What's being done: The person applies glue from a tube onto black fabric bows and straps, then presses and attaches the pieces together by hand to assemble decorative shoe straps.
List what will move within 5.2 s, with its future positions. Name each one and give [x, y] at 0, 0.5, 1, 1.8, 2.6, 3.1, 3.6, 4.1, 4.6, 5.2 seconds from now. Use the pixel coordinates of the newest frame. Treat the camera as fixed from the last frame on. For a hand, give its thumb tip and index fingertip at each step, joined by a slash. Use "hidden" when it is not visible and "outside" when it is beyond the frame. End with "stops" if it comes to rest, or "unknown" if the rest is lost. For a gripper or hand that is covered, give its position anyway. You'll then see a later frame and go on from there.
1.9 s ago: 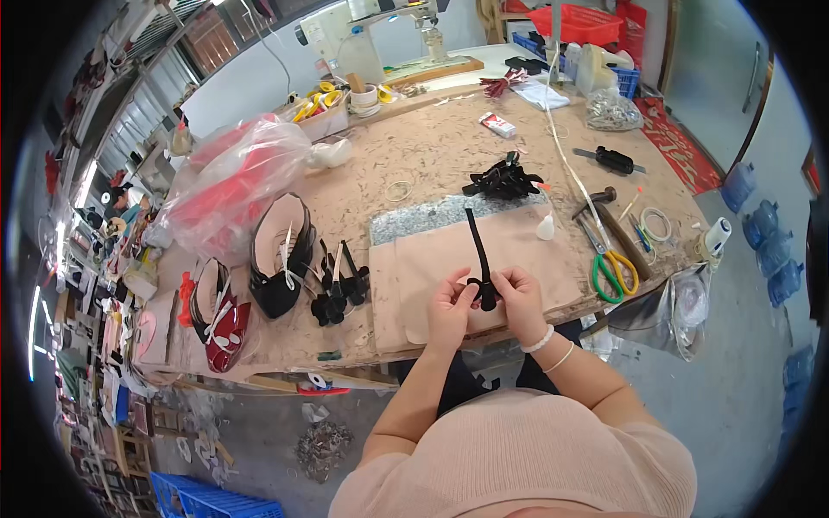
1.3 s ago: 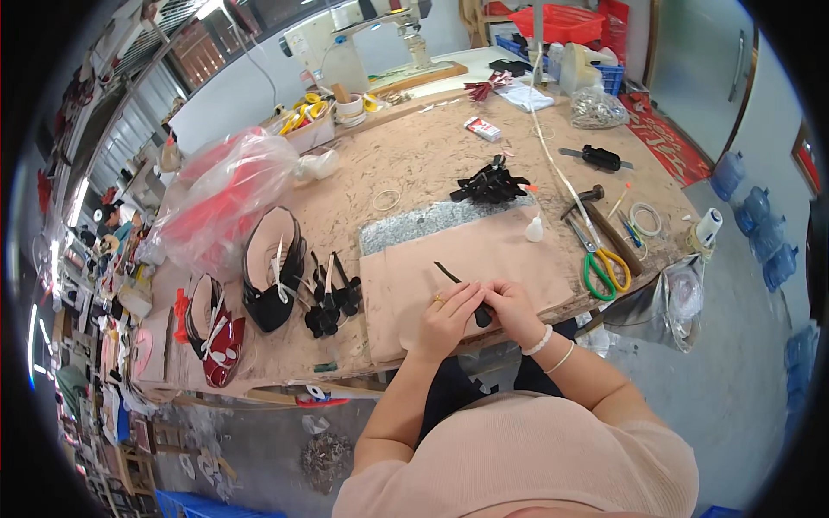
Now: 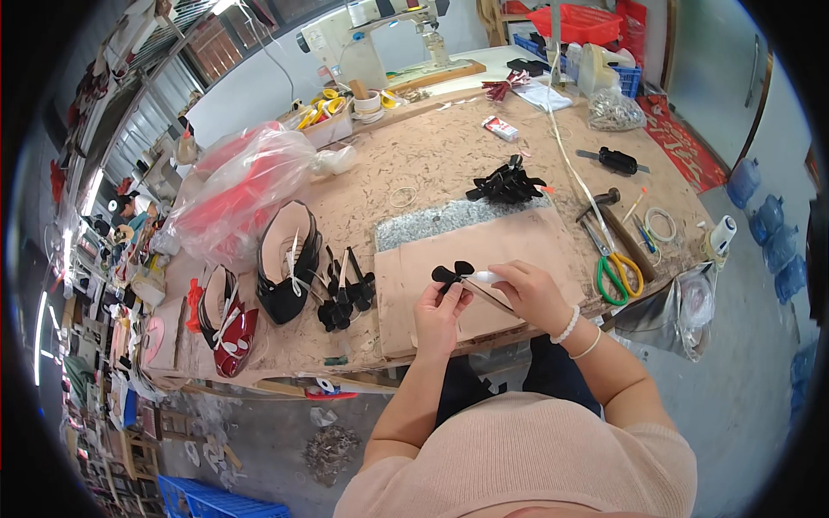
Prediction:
small white glue bottle: [487, 277] [485, 274] [482, 269] [501, 282] [544, 234] stops
black bow with strap: [453, 275] [458, 284] [466, 282] [475, 284] [306, 291] hidden hidden hidden hidden hidden
bunch of black bow straps: [343, 297] [343, 297] [343, 297] [343, 297] [343, 297] [354, 290] [347, 286] [403, 263] [395, 267] [407, 269]
left hand: [455, 285]/[457, 280] [462, 292]/[464, 287] [468, 291]/[469, 287] [479, 290]/[481, 283] [316, 292]/[315, 288] [354, 274]/[335, 279] [350, 252]/[343, 246] [420, 246]/[397, 221] [402, 230]/[409, 234] [412, 237]/[413, 236]
right hand: [499, 287]/[495, 270] [507, 276]/[492, 265] [498, 267]/[500, 263] [517, 288]/[505, 277] [544, 260]/[547, 227] [361, 263]/[366, 262] [346, 251]/[337, 248] [412, 254]/[414, 216] [424, 197]/[402, 215] [405, 268]/[407, 212]

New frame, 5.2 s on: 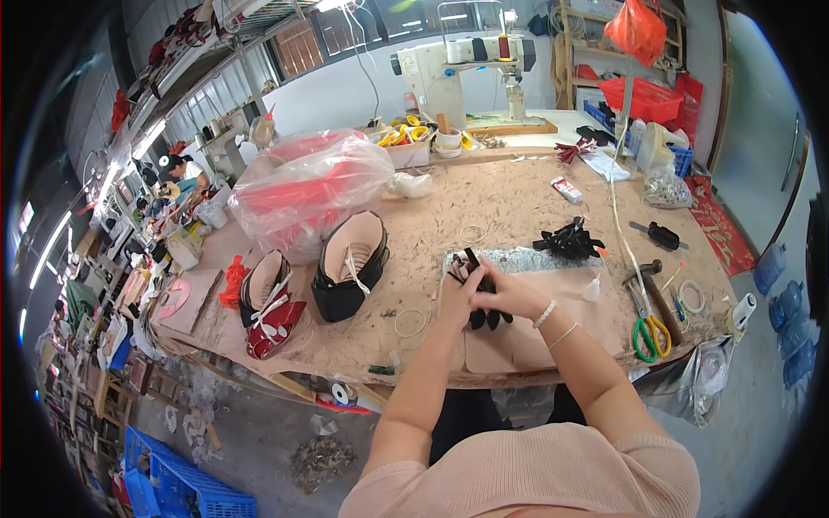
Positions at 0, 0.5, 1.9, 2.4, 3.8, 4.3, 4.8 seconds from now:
bunch of black bow straps: [482, 295] [451, 315] [461, 349] [455, 367] [480, 393] [458, 328] [426, 213]
pale rubber band: [411, 322] [411, 322] [476, 293] [507, 298] [503, 361] [460, 298] [441, 217]
left hand: [483, 269]/[483, 269] [448, 298]/[455, 287] [456, 323]/[457, 305] [463, 332]/[475, 320] [471, 373]/[477, 366] [468, 321]/[467, 303] [570, 268]/[575, 239]
right hand: [473, 296]/[482, 247] [446, 322]/[435, 303] [482, 288]/[481, 251] [516, 302]/[517, 260] [524, 341]/[524, 333] [544, 345]/[553, 330] [581, 310]/[584, 294]

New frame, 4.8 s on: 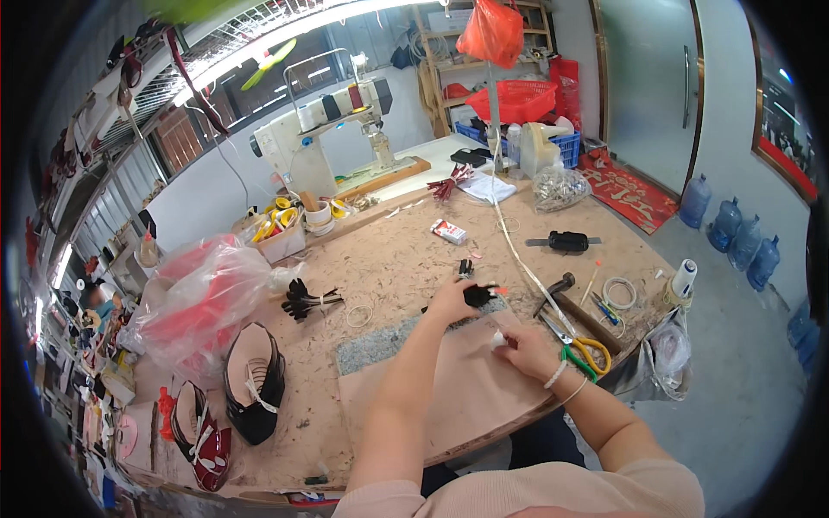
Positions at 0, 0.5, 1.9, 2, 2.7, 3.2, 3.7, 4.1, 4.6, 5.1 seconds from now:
small white glue bottle: [500, 339] [531, 291] [527, 297] stops
black bow with strap: hidden hidden hidden hidden [477, 333] [448, 380] [465, 376] [475, 376] [474, 380] [482, 388]
bunch of black bow straps: [471, 293] [412, 367] [424, 373] [427, 370] [396, 358] stops
small blue thread snips: [605, 308] [605, 308] [605, 308] [605, 308] [605, 308] [579, 328] [540, 354] [492, 382] [492, 390] [576, 352]
pale rubber band: [465, 273] [421, 347] [601, 289] [599, 295] hidden hidden hidden hidden hidden hidden
left hand: [477, 315]/[474, 283] [420, 347]/[408, 315] [437, 354]/[425, 352] [434, 345]/[415, 345] [433, 370]/[422, 345] [447, 387]/[450, 384] [466, 389]/[469, 382] [476, 389]/[477, 378] [473, 392]/[473, 381] [468, 384]/[474, 382]
right hand: [500, 358]/[499, 341] [532, 304]/[539, 289] [600, 300]/[605, 299] [587, 306]/[591, 303] [482, 345]/[477, 336] [602, 312]/[603, 308] [624, 300]/[622, 290] [502, 382]/[502, 368] [497, 376]/[500, 368] [493, 382]/[489, 383]

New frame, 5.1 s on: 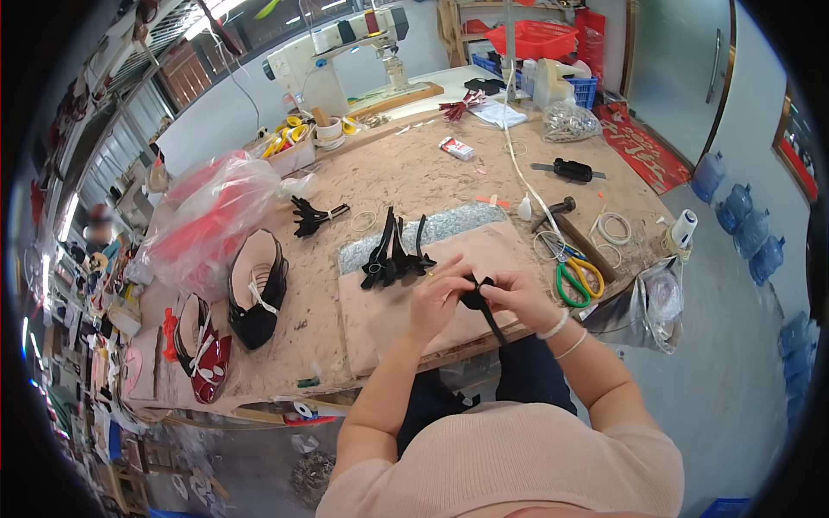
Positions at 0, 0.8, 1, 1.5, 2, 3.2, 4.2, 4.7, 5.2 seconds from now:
small white glue bottle: [525, 207] [525, 207] [525, 207] [525, 207] [525, 207] [525, 207] [450, 291] [451, 294] [444, 281]
black bow with strap: [475, 293] [457, 290] [461, 290] [472, 288] [468, 290] [467, 302] [426, 291] [426, 297] [431, 299]
left hand: [462, 288]/[468, 285] [463, 292]/[466, 290] [466, 291]/[468, 286] [459, 295]/[464, 300] [460, 300]/[462, 303] [453, 311]/[461, 293] [421, 298]/[423, 284] [424, 305]/[420, 288] [425, 305]/[428, 296]
right hand: [486, 288]/[483, 290] [474, 289]/[474, 289] [480, 286]/[476, 289] [470, 300]/[470, 298] [483, 289]/[480, 288] [480, 286]/[475, 277] [467, 300]/[463, 287] [468, 303]/[463, 292] [465, 284]/[456, 275]

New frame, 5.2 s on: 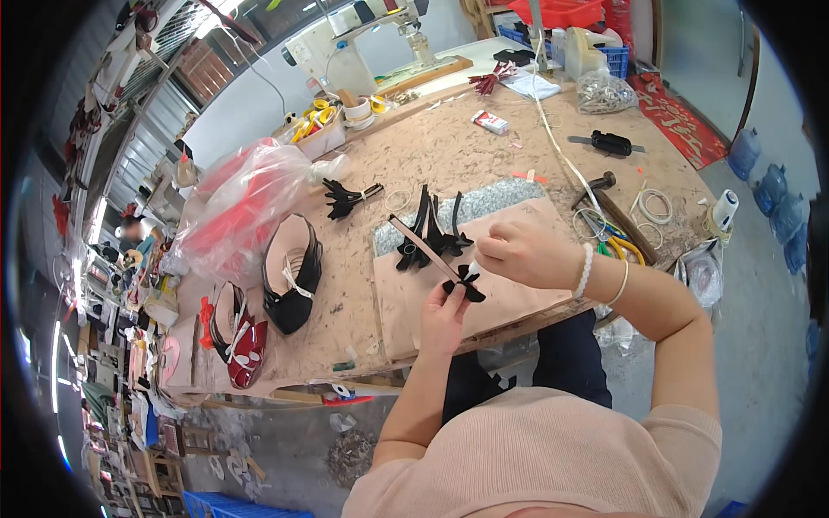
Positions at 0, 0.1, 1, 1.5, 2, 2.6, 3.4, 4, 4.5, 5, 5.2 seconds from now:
small white glue bottle: [477, 265] [471, 263] [479, 278] [524, 218] [562, 211] [544, 214] [541, 226] [507, 247] [516, 249] [541, 225] [539, 228]
black bow with strap: [464, 284] [464, 283] [462, 296] [347, 327] stops
thin glue nozzle tip: [637, 198] [637, 198] [637, 198] [637, 198] hidden hidden [495, 202] [483, 233] [499, 240] hidden hidden
left hand: [459, 287]/[463, 278] [458, 286]/[463, 278] [460, 292]/[462, 285] [347, 325]/[341, 323] [573, 252]/[584, 243] [630, 219]/[629, 218] [492, 189]/[495, 185] [475, 226]/[478, 223] [491, 242]/[487, 232] [415, 240]/[408, 233] [415, 251]/[405, 234]
right hand: [500, 267]/[490, 257] [491, 261]/[488, 252] [506, 281]/[497, 273] [524, 231]/[526, 224] [552, 224]/[558, 215] [540, 228]/[544, 215] [535, 237]/[535, 224] [510, 260]/[509, 247] [522, 258]/[521, 251] [547, 242]/[554, 221] [520, 264]/[524, 253]

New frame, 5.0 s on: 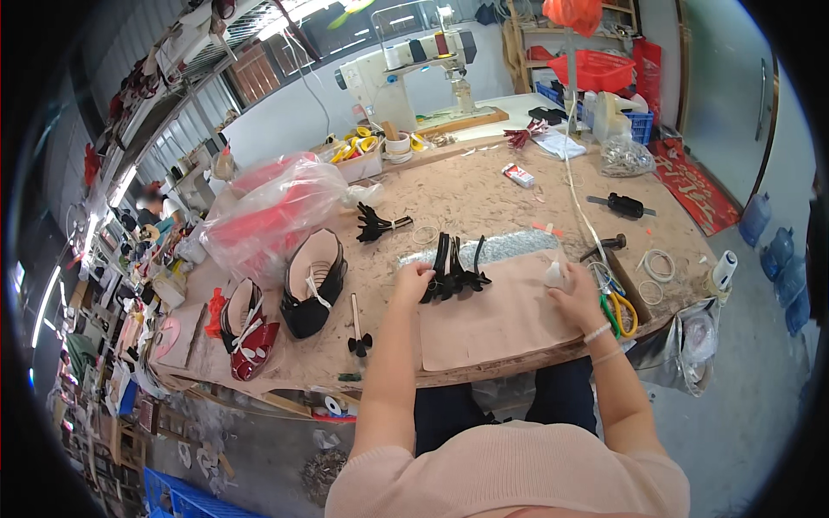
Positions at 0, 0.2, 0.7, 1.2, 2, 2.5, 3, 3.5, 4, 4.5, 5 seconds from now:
small white glue bottle: [554, 273] [553, 274] [553, 274] [553, 274] [553, 274] [553, 274] [553, 275] [521, 290] [485, 288] [512, 306] [512, 306]
black bow with strap: [429, 286] [428, 288] [446, 306] [472, 307] [483, 311] [479, 313] [435, 293] [452, 298] [468, 312] [459, 303] [454, 306]
left hand: [435, 273]/[430, 266] [434, 283]/[427, 265] [441, 306]/[430, 287] [466, 308]/[466, 306] [470, 312]/[471, 306] [462, 316]/[462, 306] [447, 301]/[451, 295] [459, 306]/[463, 301] [471, 318]/[471, 311] [455, 313]/[460, 308] [452, 315]/[458, 310]
right hand: [557, 290]/[566, 271] [532, 305]/[537, 295] [453, 294]/[451, 295] [480, 301]/[481, 302] [481, 306]/[478, 305] [488, 303]/[479, 308] [554, 280]/[563, 272] [521, 303]/[520, 288] [495, 295]/[487, 292] [525, 318]/[522, 303] [529, 314]/[524, 301]

